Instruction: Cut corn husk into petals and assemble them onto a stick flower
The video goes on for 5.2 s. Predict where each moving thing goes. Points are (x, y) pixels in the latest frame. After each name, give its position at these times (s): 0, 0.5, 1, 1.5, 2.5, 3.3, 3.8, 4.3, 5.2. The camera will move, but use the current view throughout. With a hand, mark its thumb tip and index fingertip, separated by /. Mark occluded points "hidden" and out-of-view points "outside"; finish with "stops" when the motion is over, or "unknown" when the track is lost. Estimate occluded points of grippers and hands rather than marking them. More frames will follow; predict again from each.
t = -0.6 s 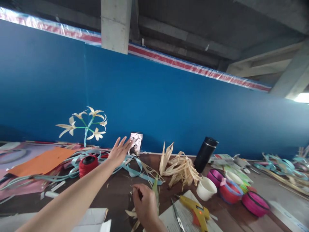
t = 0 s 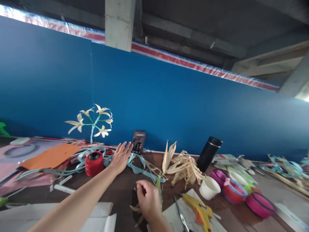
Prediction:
left hand: (128, 154)/(134, 146) (130, 158)/(137, 151) (130, 156)/(138, 149) (131, 156)/(138, 149) (132, 156)/(140, 150) stops

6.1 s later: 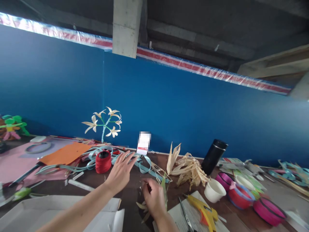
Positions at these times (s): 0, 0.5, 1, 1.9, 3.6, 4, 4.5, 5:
small cut corn husk petal: hidden (153, 170) (164, 166) (164, 190) (159, 196) (158, 197) (143, 205) (146, 203)
left hand: (128, 167)/(138, 158) (120, 188)/(129, 176) (113, 190)/(122, 180) (82, 174)/(88, 165) unknown
right hand: (146, 182)/(142, 180) (159, 178)/(155, 173) (165, 172)/(161, 167) (164, 198)/(161, 192) (160, 207)/(157, 199) (159, 207)/(155, 200) (143, 225)/(137, 220) (172, 193)/(169, 193)

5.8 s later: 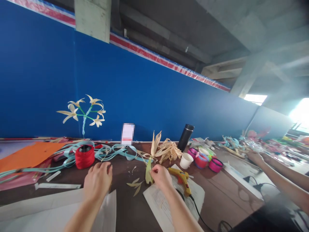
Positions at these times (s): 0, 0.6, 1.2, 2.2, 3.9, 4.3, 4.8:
large pale green corn husk: (149, 172) (160, 161) (142, 168) (143, 182) (140, 185) (141, 182) (143, 177)
left hand: (111, 167)/(110, 165) (132, 174)/(134, 173) (137, 171)/(139, 175) (142, 184)/(139, 185) (144, 189)/(140, 188) (141, 182)/(139, 184) (142, 180)/(138, 183)
right hand: (152, 171)/(152, 173) (161, 162)/(161, 161) (145, 173)/(143, 166) (141, 179)/(138, 177) (143, 178)/(143, 186) (143, 179)/(144, 183) (145, 175)/(145, 179)

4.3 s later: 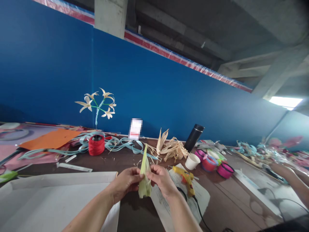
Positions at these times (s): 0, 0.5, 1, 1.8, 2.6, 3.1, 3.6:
right hand: (147, 172)/(147, 176) (149, 169)/(149, 173) (149, 168)/(149, 172) (155, 165)/(153, 167) (146, 174)/(146, 167) stops

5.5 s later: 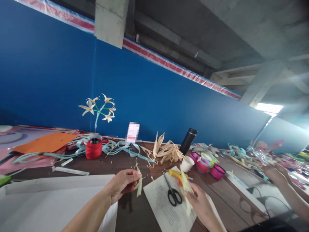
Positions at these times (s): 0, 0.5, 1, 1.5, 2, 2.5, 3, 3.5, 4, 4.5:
narrow corn husk strip: (140, 180) (138, 173) (141, 168) (143, 168) (144, 167) (144, 168) (144, 168) (144, 166) (143, 167) (144, 168)
left hand: (141, 174)/(137, 178) (142, 173)/(139, 177) (140, 172)/(138, 177) (141, 173)/(139, 174) (139, 171)/(137, 180) (142, 173)/(143, 173) (141, 171)/(140, 179) (139, 170)/(139, 176) (138, 170)/(138, 178) (115, 159)/(116, 160)
right hand: (187, 190)/(185, 184) (151, 171)/(148, 171) (141, 165)/(141, 167) (146, 162)/(148, 169) (145, 163)/(148, 171) (145, 163)/(149, 171) (146, 163)/(149, 169) (148, 161)/(144, 165) (144, 165)/(141, 166) (146, 163)/(145, 165)

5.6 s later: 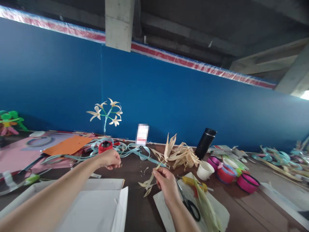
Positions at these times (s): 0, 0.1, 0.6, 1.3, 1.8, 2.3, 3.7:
left hand: (120, 164)/(120, 166) (120, 164)/(120, 164) (117, 167)/(119, 165) (107, 164)/(108, 167) (109, 161)/(112, 164) (109, 164)/(108, 167) (142, 190)/(145, 192)

